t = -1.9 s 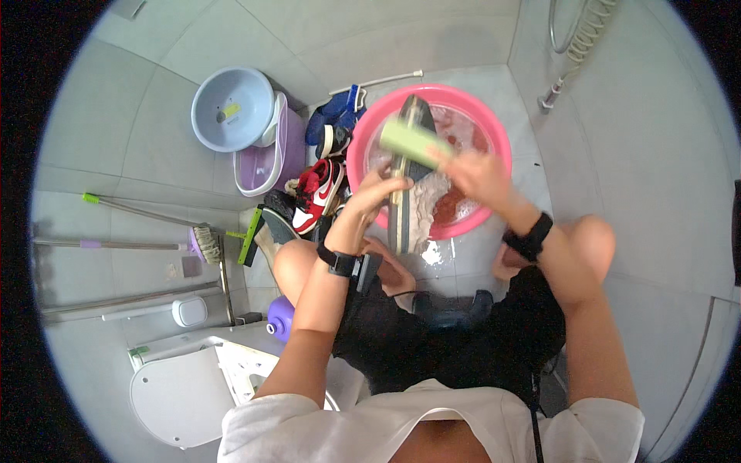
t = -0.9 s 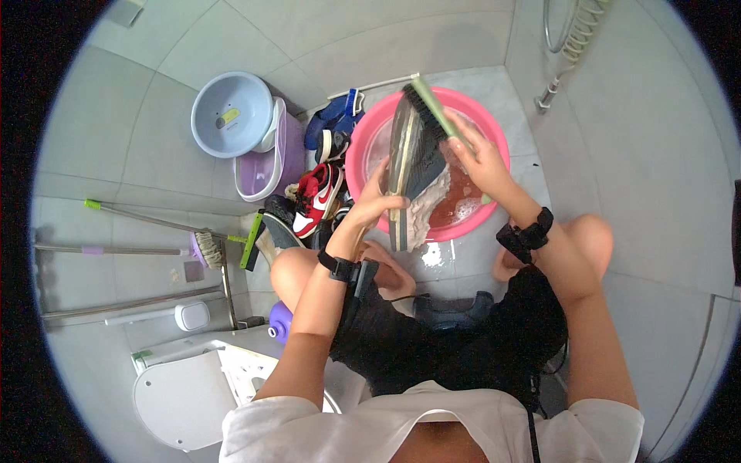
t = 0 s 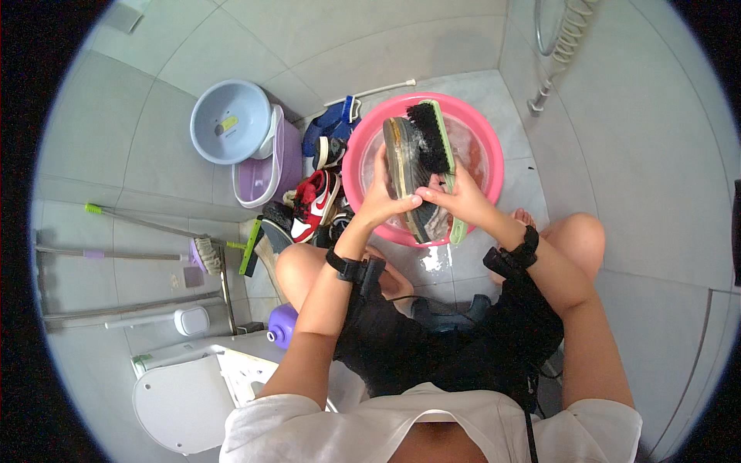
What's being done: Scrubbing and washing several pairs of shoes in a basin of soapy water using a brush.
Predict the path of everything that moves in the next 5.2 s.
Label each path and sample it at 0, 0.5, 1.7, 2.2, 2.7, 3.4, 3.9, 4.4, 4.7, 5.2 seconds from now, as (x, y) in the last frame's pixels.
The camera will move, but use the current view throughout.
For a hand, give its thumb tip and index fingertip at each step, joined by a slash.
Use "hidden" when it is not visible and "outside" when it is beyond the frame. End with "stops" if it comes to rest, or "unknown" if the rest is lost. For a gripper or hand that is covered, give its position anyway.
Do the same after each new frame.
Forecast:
dark grey sneaker: (409, 177) (405, 184) (409, 194) (407, 194) (404, 194) (406, 191) (391, 186) (406, 174) (374, 173) (382, 168)
green scrub brush: (442, 163) (425, 143) (419, 163) (422, 142) (423, 155) (429, 146) (410, 164) (435, 143) (417, 173) (422, 163)
left hand: (420, 200)/(388, 141) (401, 192)/(382, 143) (401, 206)/(385, 159) (402, 206)/(386, 156) (401, 211)/(378, 158) (404, 214)/(383, 153) (399, 194)/(372, 149) (405, 206)/(380, 145) (390, 183)/(344, 142) (397, 178)/(348, 141)
right hand: (419, 193)/(425, 156) (443, 164)/(429, 136) (437, 179)/(423, 156) (435, 170)/(424, 146) (439, 179)/(423, 153) (441, 158)/(431, 133) (428, 186)/(415, 156) (439, 152)/(433, 132) (428, 182)/(423, 157) (430, 178)/(426, 151)

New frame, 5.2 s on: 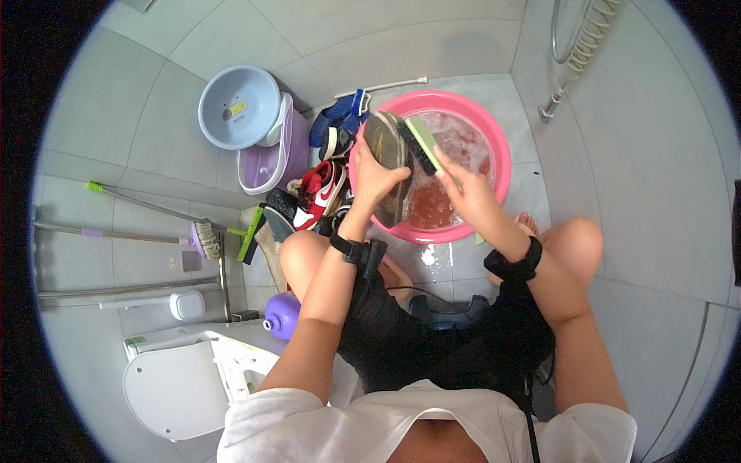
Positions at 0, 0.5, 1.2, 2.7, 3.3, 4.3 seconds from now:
dark grey sneaker: (391, 162) (394, 160) (390, 166) (405, 166) (419, 168) (416, 189)
green scrub brush: (433, 159) (436, 151) (423, 179) (436, 146) (462, 114) (431, 160)
left hand: (406, 172)/(359, 133) (405, 180)/(366, 130) (403, 164)/(374, 129) (415, 183)/(376, 132) (420, 196)/(395, 134) (409, 204)/(399, 150)
right hand: (440, 174)/(437, 147) (443, 170)/(441, 142) (435, 197)/(431, 166) (443, 168)/(442, 138) (469, 132)/(470, 108) (452, 179)/(439, 152)

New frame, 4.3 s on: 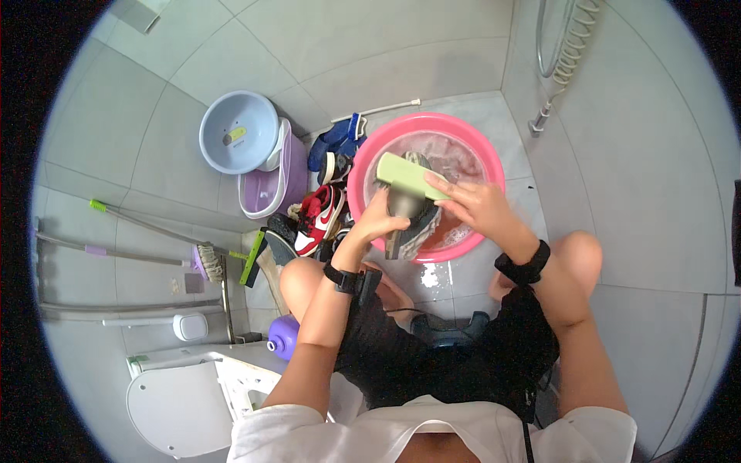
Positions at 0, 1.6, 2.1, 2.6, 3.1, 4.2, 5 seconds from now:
green scrub brush: (426, 182) (416, 203) (420, 186) (431, 162) (449, 159) (434, 150) (467, 141)
right hand: (447, 199)/(433, 173) (441, 210)/(427, 189) (443, 200)/(434, 174) (439, 197)/(439, 183) (455, 167)/(450, 150) (444, 189)/(440, 173) (474, 152)/(469, 134)

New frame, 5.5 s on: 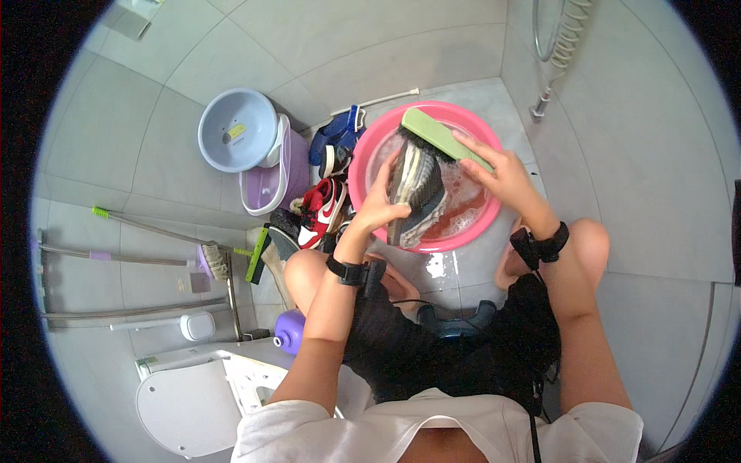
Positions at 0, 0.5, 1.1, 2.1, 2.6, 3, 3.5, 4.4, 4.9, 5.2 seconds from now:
dark grey sneaker: (417, 191) (415, 191) (416, 195) (415, 194) (397, 187) (397, 181) (398, 182) (413, 188) (411, 182) (414, 195)
green scrub brush: (448, 141) (457, 147) (456, 152) (460, 138) (417, 174) (420, 165) (416, 172) (444, 145) (445, 145) (442, 139)
left hand: (410, 211)/(400, 150) (406, 211)/(395, 149) (405, 217)/(396, 154) (409, 214)/(399, 154) (409, 189)/(361, 149) (413, 185)/(364, 143) (403, 185)/(364, 145) (408, 199)/(383, 146) (406, 209)/(382, 142) (405, 213)/(397, 154)
right hand: (467, 166)/(459, 134) (480, 163)/(471, 136) (481, 172)/(469, 145) (478, 166)/(467, 143) (438, 194)/(429, 168) (434, 185)/(430, 159) (429, 196)/(424, 169) (448, 164)/(446, 143) (455, 162)/(446, 141) (457, 167)/(446, 146)

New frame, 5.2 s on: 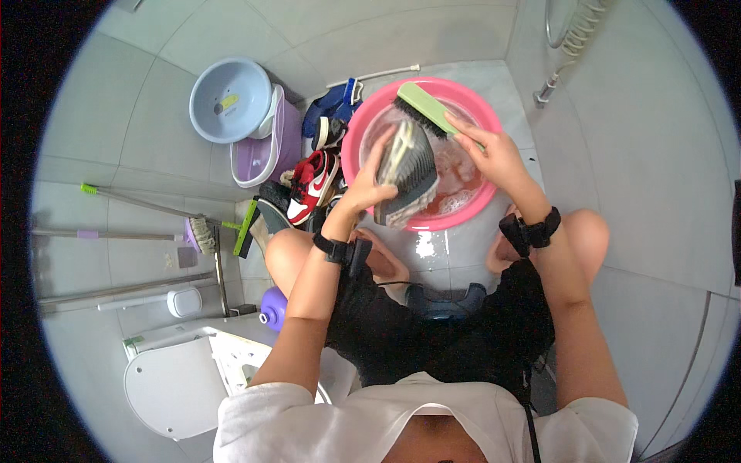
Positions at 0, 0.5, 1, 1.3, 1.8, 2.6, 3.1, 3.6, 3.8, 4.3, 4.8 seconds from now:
dark grey sneaker: (406, 172) (409, 177) (406, 181) (404, 181) (412, 172) (416, 149) (406, 165) stops
green scrub brush: (439, 116) (429, 122) (420, 131) (404, 158) (446, 116) (442, 117) (414, 132) (410, 139) (418, 131) (411, 135) (418, 129)
left hand: (396, 191)/(390, 130) (398, 189)/(391, 135) (399, 188)/(392, 131) (395, 189)/(381, 138) (402, 197)/(394, 125) (415, 167)/(389, 143) (392, 167)/(384, 155) (380, 162)/(376, 150) (381, 161)/(376, 150) (384, 162)/(381, 150) (386, 164)/(383, 152)
right hand: (453, 146)/(443, 124) (443, 163)/(436, 136) (446, 165)/(434, 136) (436, 174)/(426, 148) (447, 133)/(446, 112) (445, 159)/(461, 112) (431, 164)/(430, 130) (428, 160)/(421, 137) (434, 156)/(427, 133) (428, 160)/(422, 137) (429, 159)/(421, 137)

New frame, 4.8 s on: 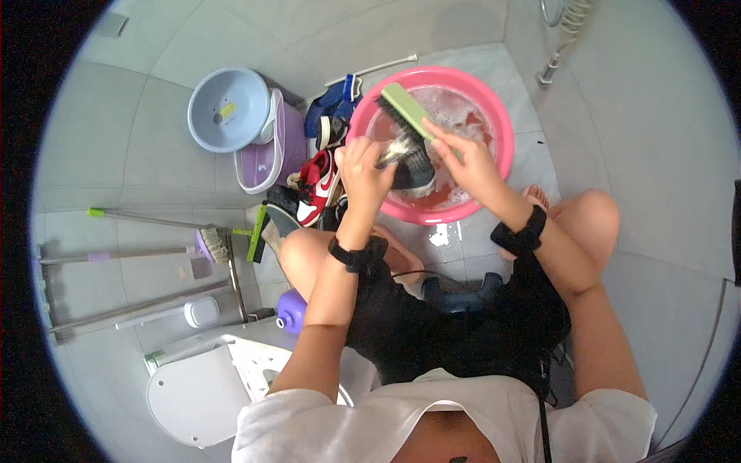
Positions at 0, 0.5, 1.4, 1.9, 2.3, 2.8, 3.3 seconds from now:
green scrub brush: (420, 122) (456, 112) (417, 124) (409, 130) (416, 129) (424, 122) (419, 129)
left hand: (390, 160)/(386, 147) (391, 165)/(399, 153) (418, 167)/(390, 128) (410, 170)/(389, 131) (401, 165)/(380, 122) (397, 167)/(374, 118) (391, 161)/(361, 116)
right hand: (433, 152)/(424, 130) (450, 136)/(455, 103) (422, 174)/(428, 123) (423, 173)/(416, 133) (432, 154)/(420, 132) (440, 157)/(427, 137) (432, 152)/(425, 132)

